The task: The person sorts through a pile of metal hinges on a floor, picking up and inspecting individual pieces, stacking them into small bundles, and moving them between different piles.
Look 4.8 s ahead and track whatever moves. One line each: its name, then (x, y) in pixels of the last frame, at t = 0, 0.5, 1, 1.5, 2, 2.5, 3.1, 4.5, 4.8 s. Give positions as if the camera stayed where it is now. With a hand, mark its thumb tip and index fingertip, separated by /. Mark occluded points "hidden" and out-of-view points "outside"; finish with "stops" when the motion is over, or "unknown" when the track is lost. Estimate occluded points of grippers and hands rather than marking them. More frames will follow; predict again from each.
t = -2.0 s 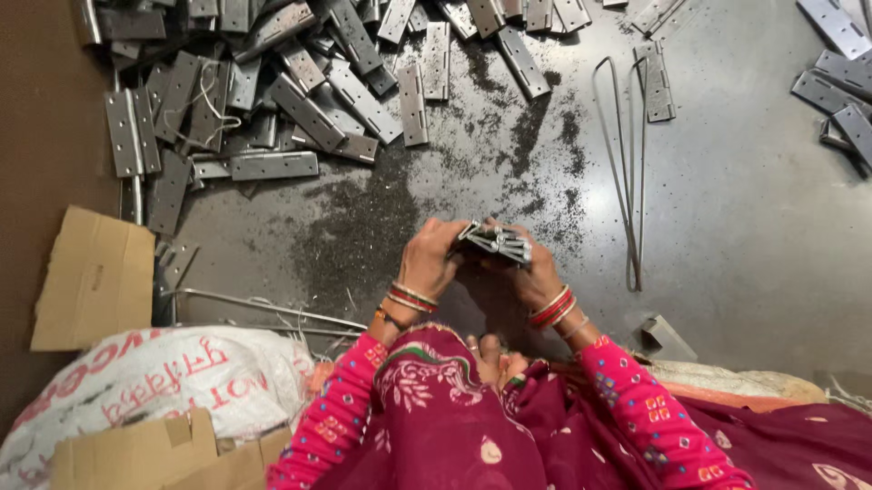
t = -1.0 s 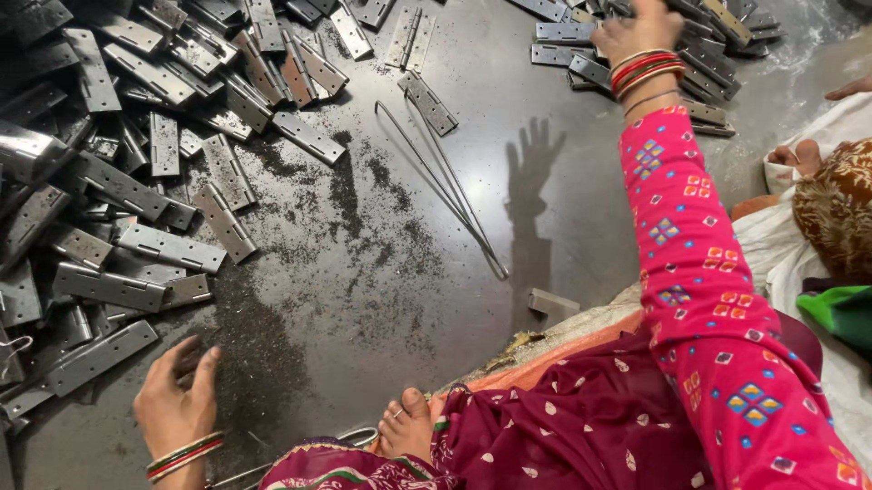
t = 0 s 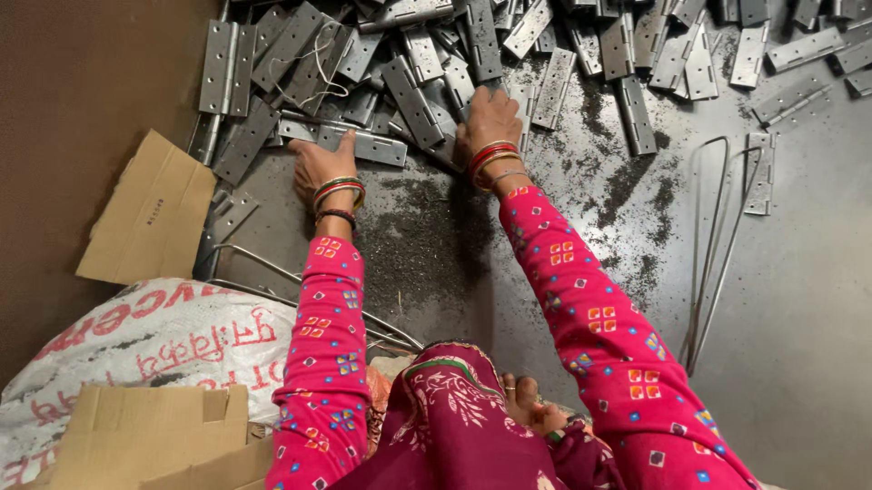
bunch of metal hinges: (362, 147) (409, 149) (417, 125) (419, 128) (492, 190) (585, 316) (580, 314) hidden hidden
left hand: (352, 130)/(305, 149) (392, 131)/(373, 131) (421, 115)/(407, 116) (424, 125)/(417, 122) (488, 206)/(475, 175) (555, 318)/(580, 288) (544, 321)/(559, 298) (582, 315)/(577, 289) (561, 184)/(542, 162)
right hand: (458, 122)/(478, 97) (436, 92)/(448, 89) (411, 105)/(434, 63) (412, 105)/(440, 103) (507, 198)/(511, 180) (557, 334)/(574, 303) (568, 335)/(573, 313) (734, 319)/(753, 312) (694, 307)/(713, 299)

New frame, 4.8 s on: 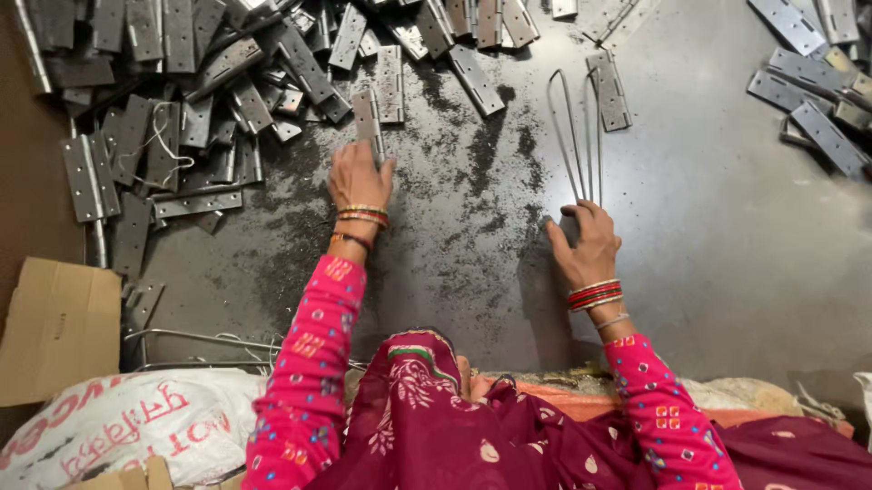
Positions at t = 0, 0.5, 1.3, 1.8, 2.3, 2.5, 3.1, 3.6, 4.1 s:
small bunch of metal hinges: (368, 125) (346, 91) (346, 63) (363, 70) (269, 141) (240, 165) (256, 157) (301, 180) (295, 184)
folded steel hinge: (476, 82) (476, 82) (476, 82) (458, 61) (408, 104) (405, 59) (474, 81) (389, 209) (411, 211)
dark metal shavings: (300, 238) (300, 238) (300, 238) (300, 238) (300, 238) (300, 238) (318, 228) (335, 229) (335, 241)
left hand: (395, 161)/(370, 149) (357, 109)/(342, 99) (369, 80)/(349, 76) (364, 81)/(345, 71) (270, 160)/(252, 151) (239, 182)/(218, 169) (245, 175)/(229, 160) (287, 198)/(276, 177) (281, 205)/(269, 183)
right hand: (551, 228)/(567, 214) (551, 215)/(566, 200) (519, 159)/(537, 140) (449, 72)/(462, 51) (410, 105)/(413, 95) (403, 64)/(408, 55) (467, 90)/(471, 88) (398, 214)/(398, 200) (407, 224)/(412, 221)

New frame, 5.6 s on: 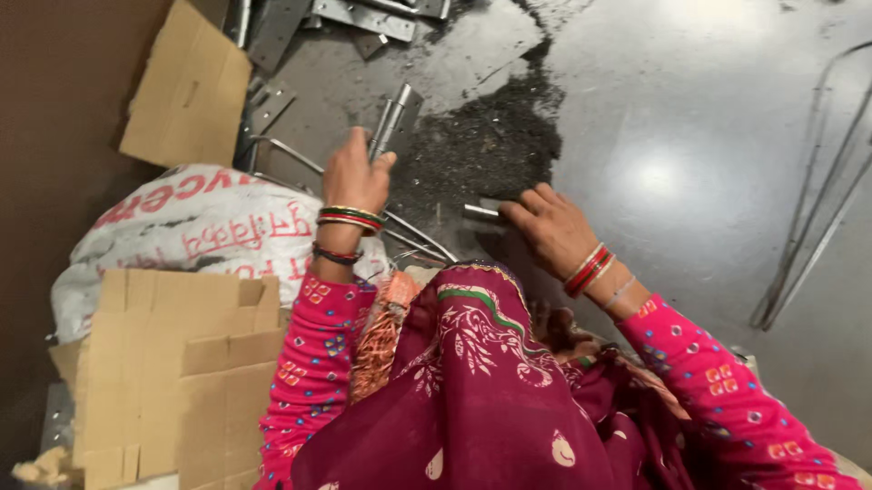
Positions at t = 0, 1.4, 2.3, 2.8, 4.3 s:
small bunch of metal hinges: (391, 125) (419, 212) (345, 184) (507, 217) (453, 176)
folded steel hinge: (490, 214) (493, 243) (419, 214) hidden hidden
bent V-shaped wire rod: (316, 184) (316, 184) (391, 174) (339, 185) (339, 185)
left hand: (389, 153)/(366, 135) (418, 216)/(420, 212) (371, 191)/(356, 179) (492, 206)/(503, 199) (451, 176)/(440, 156)
right hand: (522, 231)/(505, 213) (505, 258)/(506, 245) (435, 235)/(438, 224) (447, 256)/(447, 242) (527, 218)/(526, 204)

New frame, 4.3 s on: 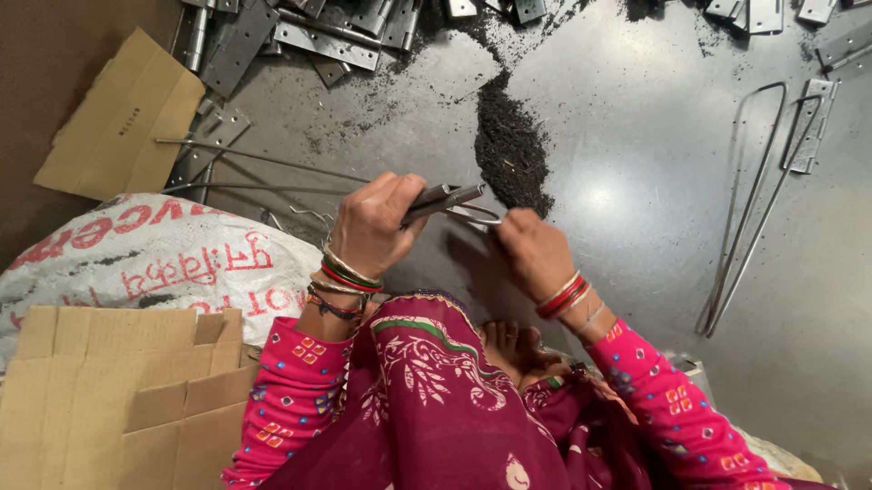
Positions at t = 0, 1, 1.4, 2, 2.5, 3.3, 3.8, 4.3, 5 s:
small bunch of metal hinges: (433, 204) (392, 206) (350, 206) (381, 205) (388, 193) (420, 199) (408, 203) (404, 181) (395, 199)
folded steel hinge: hidden (446, 76) (451, 54) (608, 146) (480, 198) (556, 234) (640, 246) (622, 238) (628, 242)
dark metal shavings: (511, 147) (511, 147) (521, 163) (533, 182) (528, 167) (530, 183) stops
left hand: (430, 204)/(420, 185) (398, 231)/(372, 209) (361, 219)/(348, 208) (387, 218)/(366, 206) (395, 207)/(375, 202) (422, 215)/(407, 199) (428, 202)/(409, 183) (421, 195)/(408, 182) (418, 190)/(394, 172)
right hand: (501, 243)/(500, 229) (441, 93)/(462, 90) (465, 42)/(464, 31) (604, 162)/(612, 161) (492, 225)/(502, 218) (559, 251)/(572, 238) (623, 249)/(635, 239) (613, 247)/(626, 245) (614, 245)/(625, 241)

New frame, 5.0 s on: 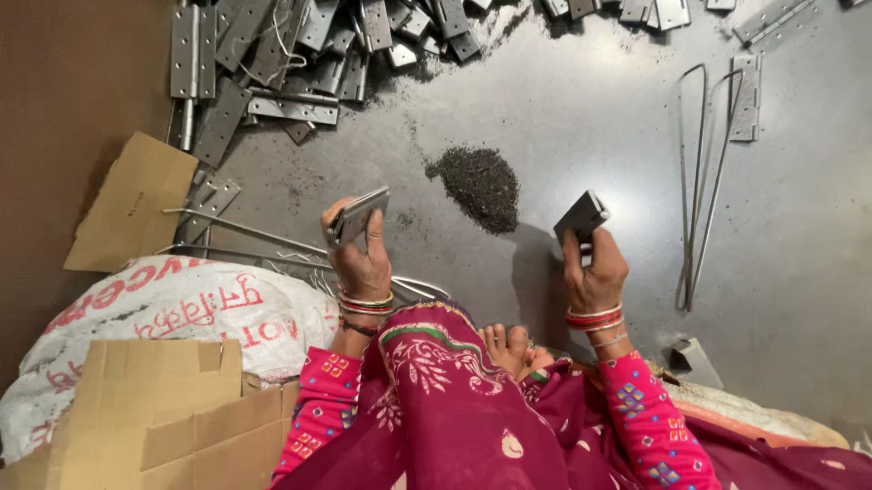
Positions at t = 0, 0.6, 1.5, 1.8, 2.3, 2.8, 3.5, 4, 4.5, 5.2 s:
small bunch of metal hinges: (358, 219) (515, 233) (571, 241) (597, 234) hidden hidden hidden hidden hidden hidden
folded steel hinge: (580, 222) (528, 242) (516, 232) (535, 228) hidden hidden hidden hidden hidden hidden
folded steel hinge: (744, 97) (744, 97) (744, 97) (744, 97) (744, 97) (756, 108) (538, 174) (425, 199) (456, 154) (470, 201)
small brown cardboard piece: (132, 204) (132, 204) (156, 177) (213, 178) (309, 179) (411, 191) (430, 197) (409, 203) (387, 200) (395, 201)
dark metal shavings: (480, 186) (480, 186) (480, 186) (480, 186) (480, 186) (480, 186) (480, 186) (439, 180) (405, 196) (411, 198)
left hand: (377, 208)/(354, 196) (514, 245)/(495, 225) (138, 173)/(114, 166) (151, 172)/(133, 166) (276, 153)/(257, 140) (397, 161)/(376, 142) (422, 166)/(402, 150) (402, 173)/(382, 159) (377, 171)/(358, 159) (383, 173)/(364, 158)
right hand: (569, 228)/(577, 221) (537, 222)/(525, 225) (554, 230)/(549, 231) (584, 231)/(580, 231) (860, 116)/(859, 133) (748, 116)/(769, 115) (532, 197)/(545, 203) (438, 229)/(450, 228) (496, 167)/(486, 158) (508, 214)/(500, 203)

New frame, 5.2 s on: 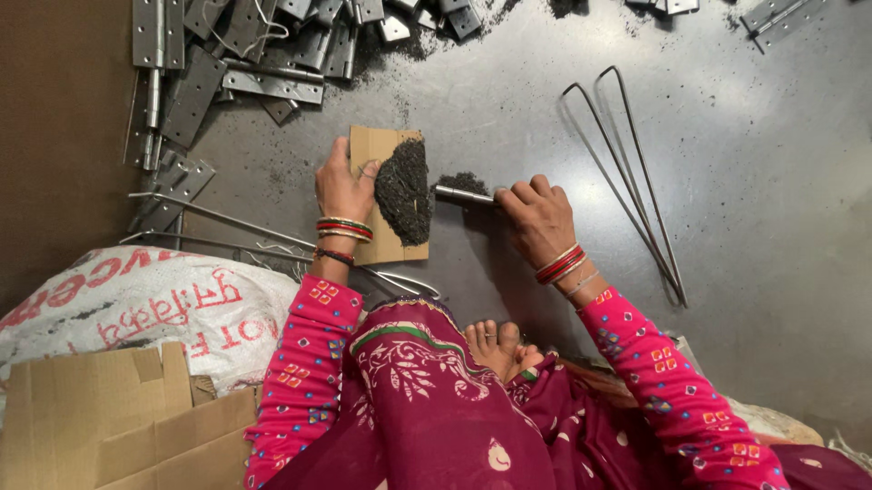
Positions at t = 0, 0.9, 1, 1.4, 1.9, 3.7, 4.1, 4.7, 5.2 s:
folded steel hinge: (467, 196) (440, 182) (439, 181) (450, 178) (487, 184) (535, 269) (421, 202) (378, 143) (476, 161)
small brown cardboard piece: (388, 195) (401, 203) (399, 201) (402, 201) (404, 196) hidden outside (289, 122) (368, 156)
left hand: (375, 162)/(355, 146) (397, 169)/(376, 153) (394, 167)/(374, 153) (390, 166)/(376, 157) (386, 159)/(375, 148) unknown
right hand: (507, 211)/(499, 199) (443, 213)/(457, 209) (442, 212)/(456, 208) (464, 202)/(460, 201) (494, 210)/(502, 210) (541, 282)/(548, 267) (465, 216)/(453, 200) (389, 178)/(403, 172) (481, 187)/(495, 185)

